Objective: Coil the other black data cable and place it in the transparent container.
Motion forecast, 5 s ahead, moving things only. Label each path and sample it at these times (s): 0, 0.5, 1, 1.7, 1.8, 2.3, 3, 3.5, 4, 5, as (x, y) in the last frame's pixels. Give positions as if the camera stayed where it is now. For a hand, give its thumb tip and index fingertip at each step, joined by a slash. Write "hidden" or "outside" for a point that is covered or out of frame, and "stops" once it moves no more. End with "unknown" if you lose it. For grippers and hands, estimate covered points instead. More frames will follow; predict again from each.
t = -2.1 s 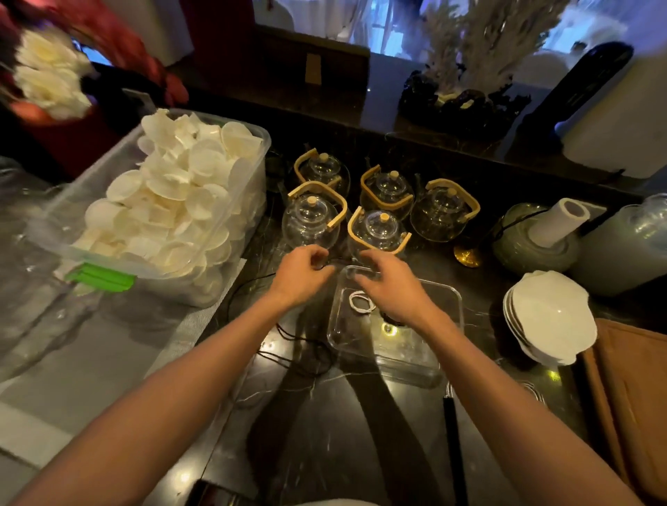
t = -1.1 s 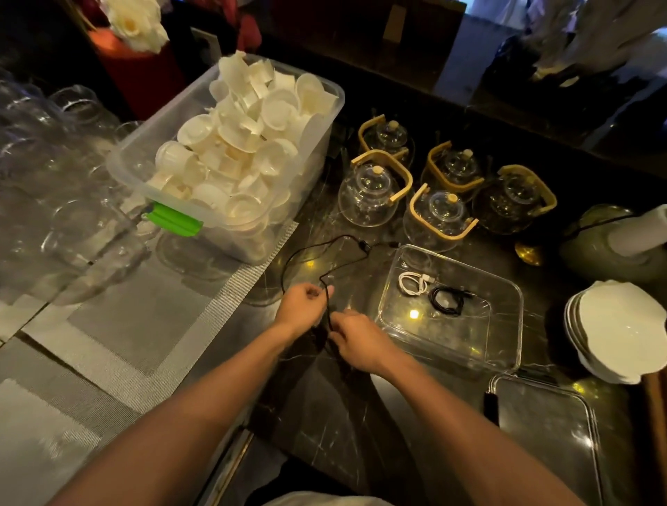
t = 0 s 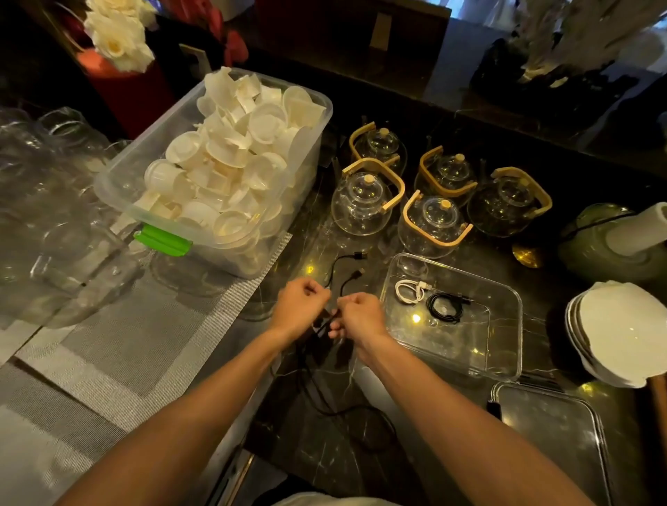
black data cable: (315, 360) (324, 355) (335, 362) (408, 396) (415, 391) (423, 388) (441, 353) (434, 356) (457, 336) (457, 333)
left hand: (325, 293)/(322, 296) (330, 280)/(333, 293) (363, 299)/(367, 303) (458, 273)/(476, 298) (462, 262)/(486, 287) (495, 282)/(501, 297) (470, 231)/(522, 255) (487, 292)/(500, 346) (474, 258)/(508, 294) (474, 274)/(501, 313)
right hand: (344, 305)/(337, 307) (349, 295)/(342, 308) (383, 256)/(367, 259) (443, 322)/(433, 341) (454, 327)/(440, 342) (457, 319)/(452, 337) (458, 323)/(460, 361) (495, 288)/(496, 308) (461, 314)/(452, 347) (481, 292)/(468, 306)

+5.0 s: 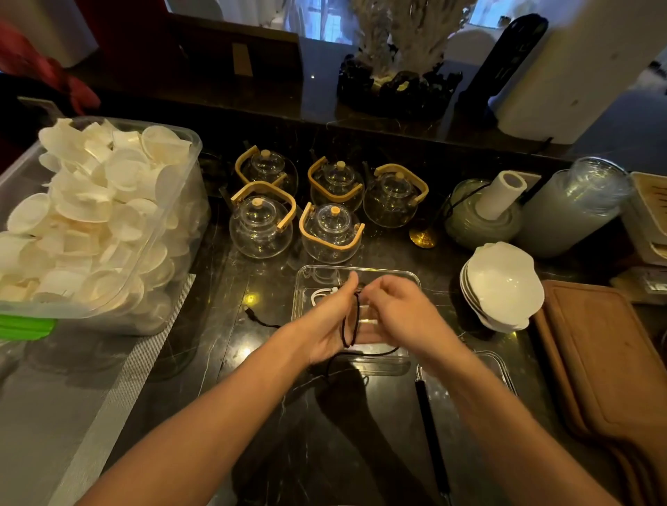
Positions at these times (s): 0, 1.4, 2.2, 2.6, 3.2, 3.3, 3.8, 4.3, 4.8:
black data cable: (349, 334) (343, 303) (350, 320) (356, 311) (360, 319) (356, 313) (353, 323) (361, 328) (345, 322)
left hand: (358, 273)/(391, 301) (352, 252)/(373, 267) (366, 269)/(385, 306) (367, 275)/(389, 288) (374, 274)/(377, 306) (374, 281)/(374, 317) (370, 291)/(371, 325) (361, 288)/(331, 309) (368, 287)/(355, 307)
right hand: (363, 289)/(355, 305) (343, 328)/(364, 369) (365, 269)/(368, 280) (352, 334)/(345, 333) (363, 309)/(381, 322) (364, 302)/(371, 320) (379, 304)/(373, 304) (364, 308)/(364, 327) (361, 310)/(355, 325)

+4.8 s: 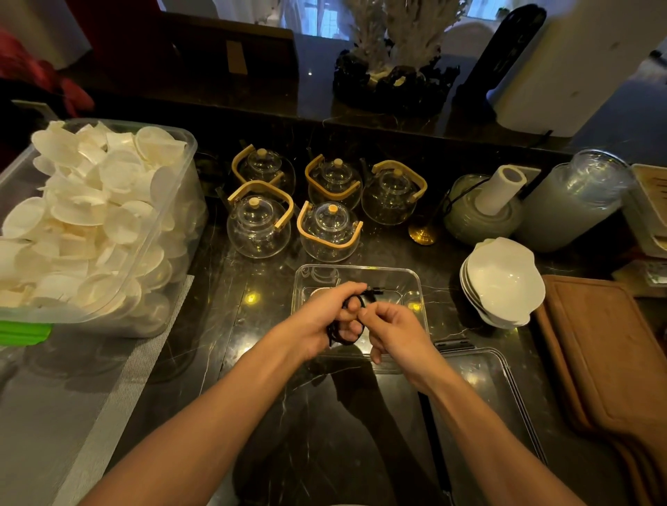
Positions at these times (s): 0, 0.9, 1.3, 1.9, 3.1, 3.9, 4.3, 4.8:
black data cable: (344, 321) (354, 306) (359, 318) (356, 310) (356, 313) (362, 314) (356, 322) (369, 332)
left hand: (366, 286)/(354, 306) (346, 272)/(337, 290) (355, 274)/(346, 293) (350, 274)/(342, 292) (343, 290)/(338, 303) (361, 279)/(354, 298) (360, 292)/(354, 307) (366, 297)/(373, 324)
right hand: (360, 309)/(354, 324) (441, 285)/(416, 283) (376, 301)/(369, 313) (371, 319)/(361, 319) (420, 254)/(408, 253) (375, 316)/(358, 315) (362, 308)/(366, 303) (392, 297)/(384, 298)

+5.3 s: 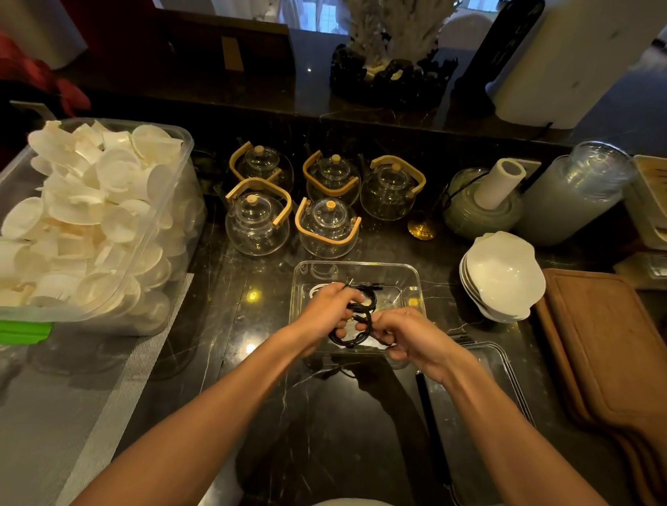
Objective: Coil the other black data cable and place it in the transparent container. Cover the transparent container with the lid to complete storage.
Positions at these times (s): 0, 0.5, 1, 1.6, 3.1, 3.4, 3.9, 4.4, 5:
black data cable: (352, 323) (352, 327) (348, 332) (349, 332) (337, 321) (339, 325) (326, 338) (327, 336) (325, 329)
left hand: (356, 290)/(359, 300) (359, 300)/(363, 310) (359, 308)/(362, 319) (356, 306)/(353, 312) (350, 302)/(352, 307) (349, 311)/(349, 315) (322, 318)/(325, 311) (321, 313)/(328, 306) (389, 285)/(385, 281)
right hand: (370, 327)/(363, 334) (361, 319)/(359, 317) (353, 331)/(357, 330) (351, 320)/(345, 307) (359, 302)/(353, 303) (353, 315)/(352, 318) (336, 321)/(343, 321) (347, 327)/(347, 322) (417, 299)/(416, 295)

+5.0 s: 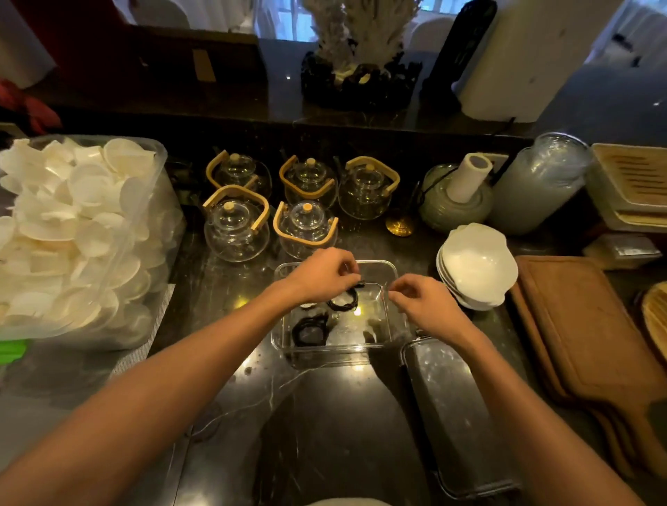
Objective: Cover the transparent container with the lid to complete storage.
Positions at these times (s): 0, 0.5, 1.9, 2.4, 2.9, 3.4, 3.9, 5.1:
clear lid with black latches: (464, 412) (464, 412) (480, 441) (460, 367) (376, 270) (353, 282) (338, 297) (336, 305)
left hand: (366, 280)/(362, 277) (453, 359)/(446, 332) (459, 355)/(450, 375) (436, 267)/(437, 295) (296, 222)/(311, 230) (270, 245)/(274, 255) (268, 281)/(275, 288) (270, 305)/(273, 309)
right hand: (394, 293)/(393, 288) (470, 386)/(475, 361) (472, 450)/(495, 407) (463, 435)/(466, 349) (425, 325)/(419, 295) (397, 238)/(396, 238) (393, 277)/(392, 281) (402, 282)/(397, 300)

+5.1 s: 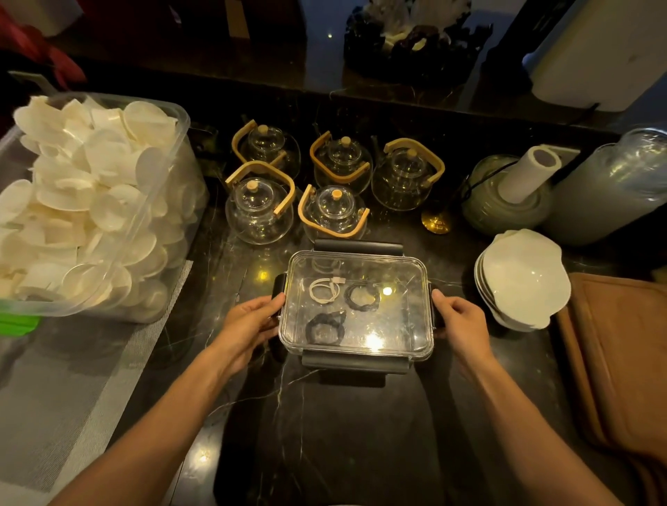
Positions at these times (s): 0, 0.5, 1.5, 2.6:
left hand: (286, 301)/(289, 303) (289, 309)/(284, 308) (351, 375)/(303, 288) (343, 324)/(319, 264)
right hand: (433, 290)/(425, 309) (435, 300)/(443, 304) (366, 267)/(374, 248) (373, 266)/(382, 249)

